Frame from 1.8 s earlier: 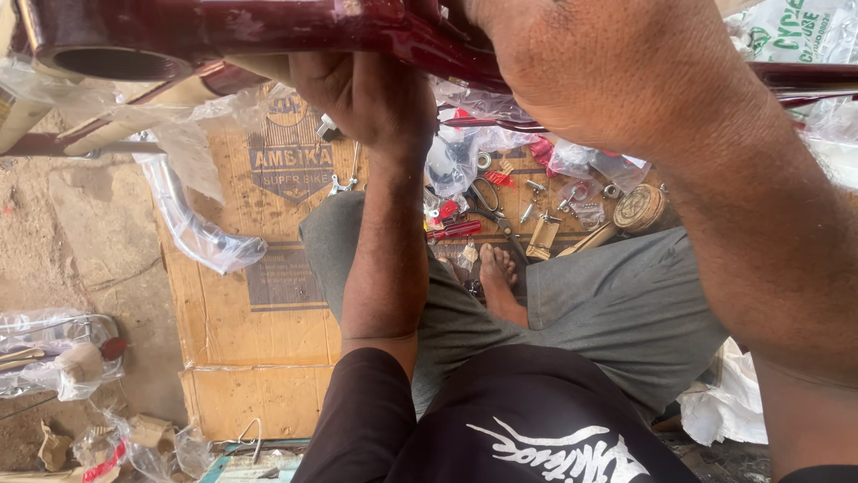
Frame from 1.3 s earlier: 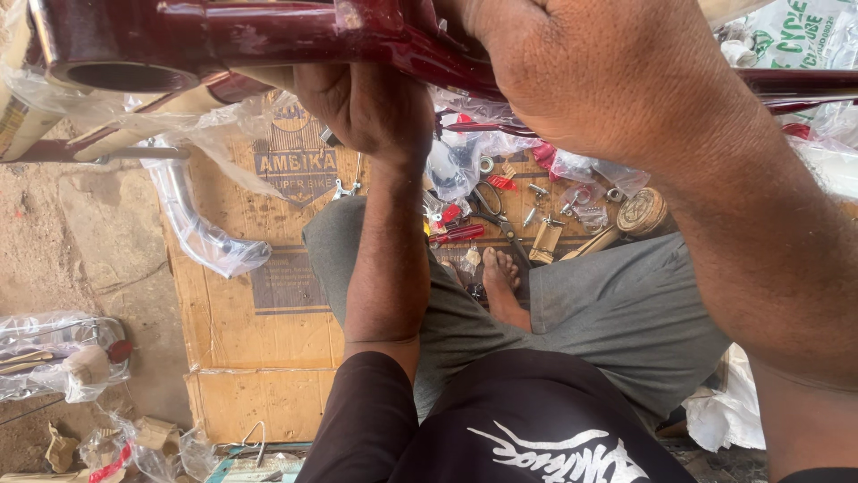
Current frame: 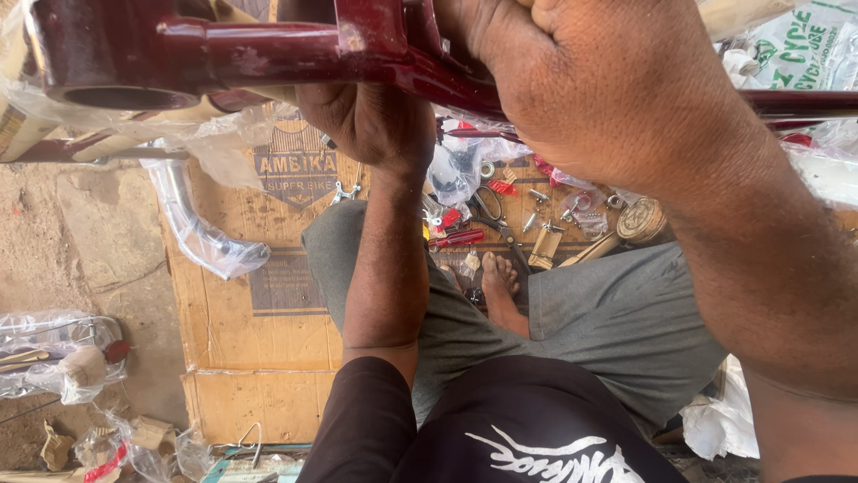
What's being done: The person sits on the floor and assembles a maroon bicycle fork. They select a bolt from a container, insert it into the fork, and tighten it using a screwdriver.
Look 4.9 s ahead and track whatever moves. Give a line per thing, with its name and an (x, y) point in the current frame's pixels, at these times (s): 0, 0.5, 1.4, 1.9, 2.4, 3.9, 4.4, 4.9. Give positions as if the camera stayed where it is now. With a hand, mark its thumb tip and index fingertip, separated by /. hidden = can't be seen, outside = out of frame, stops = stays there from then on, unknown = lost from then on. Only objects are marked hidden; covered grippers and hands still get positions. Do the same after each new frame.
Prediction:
maroon bicycle frame with forked stays: (409, 67) (420, 61) (408, 48) (391, 40) (399, 43) (403, 45) (419, 34) (406, 46)
left hand: (358, 43)/(382, 45) (380, 55)/(399, 52) (434, 67)/(422, 45) (467, 52)/(419, 19) (372, 33)/(404, 30) (363, 37)/(389, 25) (358, 22)/(391, 20) (369, 21)/(405, 26)
right hand: outside/(475, 52) outside/(462, 46) outside/(441, 19) outside outside outside unknown

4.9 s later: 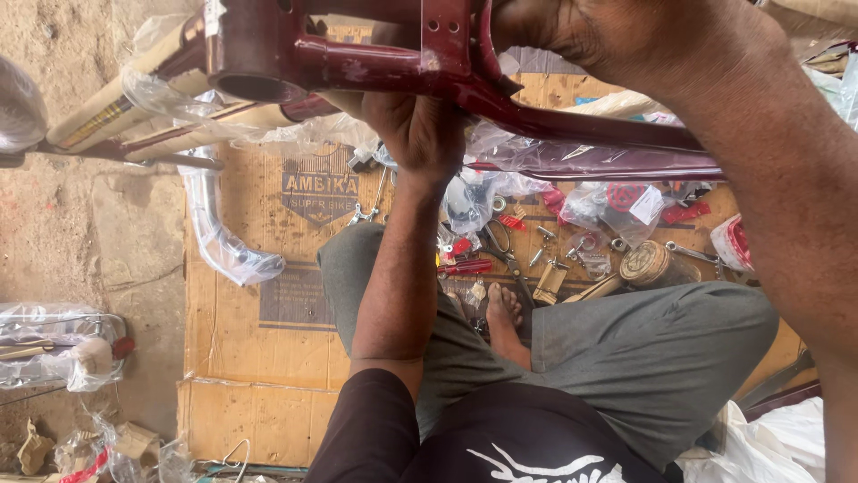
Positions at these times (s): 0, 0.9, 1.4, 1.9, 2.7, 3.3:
maroon bicycle frame with forked stays: (463, 89) (462, 97) (567, 97) (560, 109) (452, 82) (459, 78)
large steel open-end wrench: hidden hidden hidden hidden (449, 236) (569, 91)
left hand: (433, 65)/(461, 72) (435, 73)/(457, 78) (485, 123)/(467, 85) (513, 121)/(488, 89) (495, 120)/(484, 72) (505, 117)/(495, 82)
right hand: (501, 43)/(505, 18) (493, 38)/(489, 0) (462, 290)/(450, 275) (426, 217)/(421, 195) (458, 273)/(456, 269) (549, 130)/(535, 116)

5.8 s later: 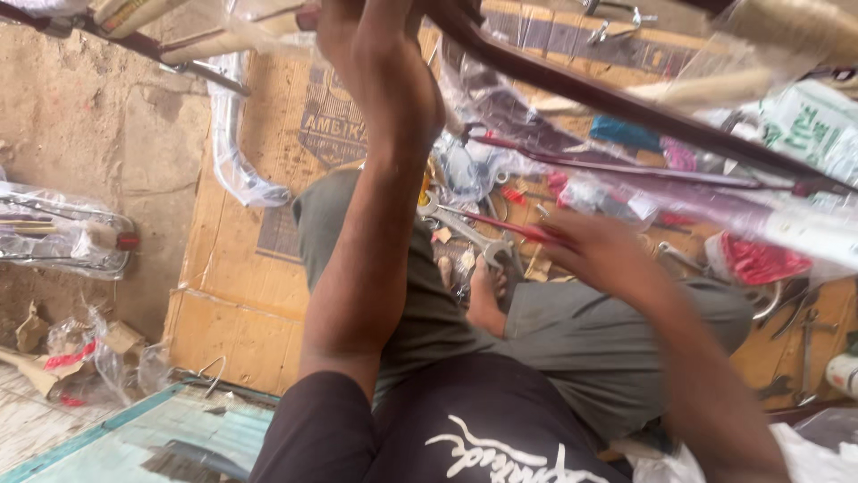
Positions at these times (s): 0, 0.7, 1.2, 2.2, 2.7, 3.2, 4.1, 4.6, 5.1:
maroon bicycle frame with forked stays: hidden outside outside outside outside outside outside stops
red-handled screwdriver: (523, 231) outside outside outside (658, 10) (651, 21) outside (667, 16) (675, 8)
right hand: (542, 256)/(537, 232) (719, 34)/outside (737, 28)/outside (715, 38)/outside (710, 48)/outside (722, 57)/(701, 33) (710, 54)/(711, 9) (721, 60)/(716, 13) (726, 67)/(736, 8)

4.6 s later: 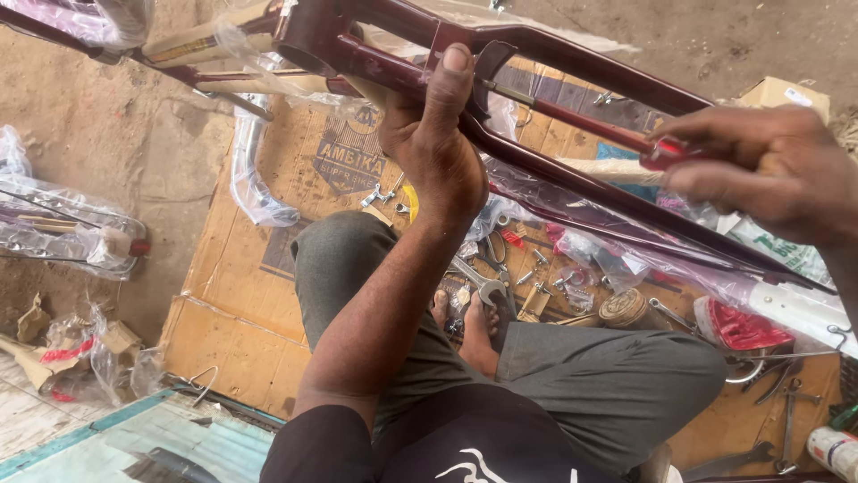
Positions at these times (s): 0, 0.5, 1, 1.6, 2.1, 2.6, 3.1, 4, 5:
red-handled screwdriver: (633, 141) (634, 140) (644, 123) (642, 114) (646, 130) (635, 136) (624, 145) stops
left hand: (454, 68)/(455, 70) (442, 53)/(437, 40) (454, 53)/(441, 38) (454, 43)/(448, 28) (456, 46)/(356, 4) (447, 44)/(394, 15) (440, 35)/(394, 11) (441, 34)/(391, 14) (438, 42)/(400, 19)
right hand: (679, 180)/(678, 140) (678, 190)/(691, 141) (669, 182)/(702, 138) (675, 155)/(706, 115) (660, 174)/(704, 137) (671, 171)/(679, 145) (663, 155)/(674, 143) (657, 185)/(679, 139) (658, 179)/(686, 141)

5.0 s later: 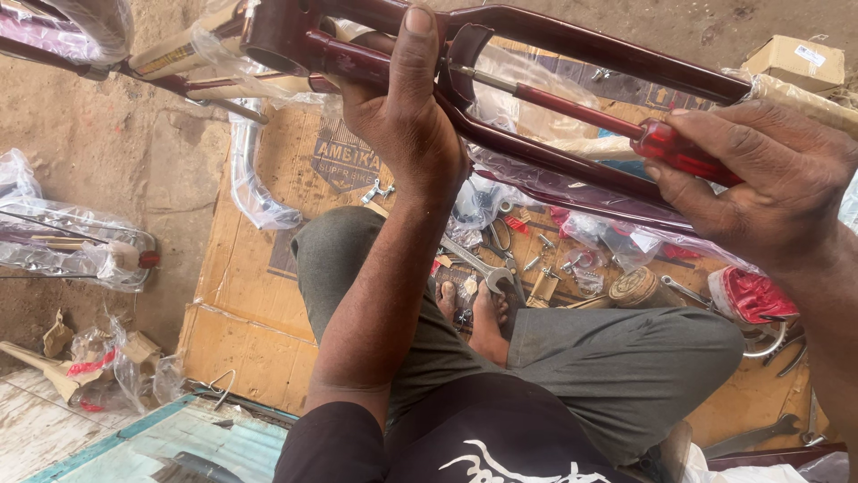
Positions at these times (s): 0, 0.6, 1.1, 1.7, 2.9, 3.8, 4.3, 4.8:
maroon bicycle frame with forked stays: (459, 121) (463, 123) (450, 136) (449, 140) (448, 133) stops
red-handled screwdriver: (617, 125) (624, 124) (608, 140) (615, 140) (612, 131) (614, 136) (617, 135) (621, 133)
left hand: (413, 33)/(373, 11) (420, 47)/(395, 38) (410, 48)/(397, 57) (409, 60)/(395, 64) (408, 55)/(391, 53) (407, 56)/(394, 55) (409, 61)/(390, 54) (414, 57)/(390, 41)
right hand: (650, 163)/(678, 121) (674, 165)/(668, 127) (664, 189)/(655, 147) (658, 173)/(666, 142) (689, 154)/(686, 133) (685, 151)/(678, 139) (689, 150)/(683, 140) (698, 153)/(691, 141)

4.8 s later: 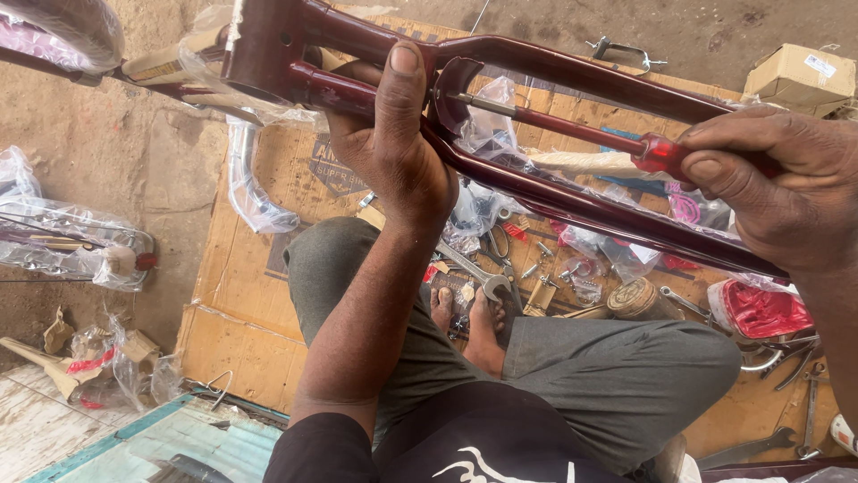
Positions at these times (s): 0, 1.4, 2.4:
red-handled screwdriver: (617, 142) (609, 148) (602, 160)
left hand: (397, 65)/(374, 48) (398, 73)/(388, 80) (396, 79)/(382, 75)
right hand: (696, 165)/(690, 152) (642, 191)/(665, 142) (660, 200)/(655, 171)

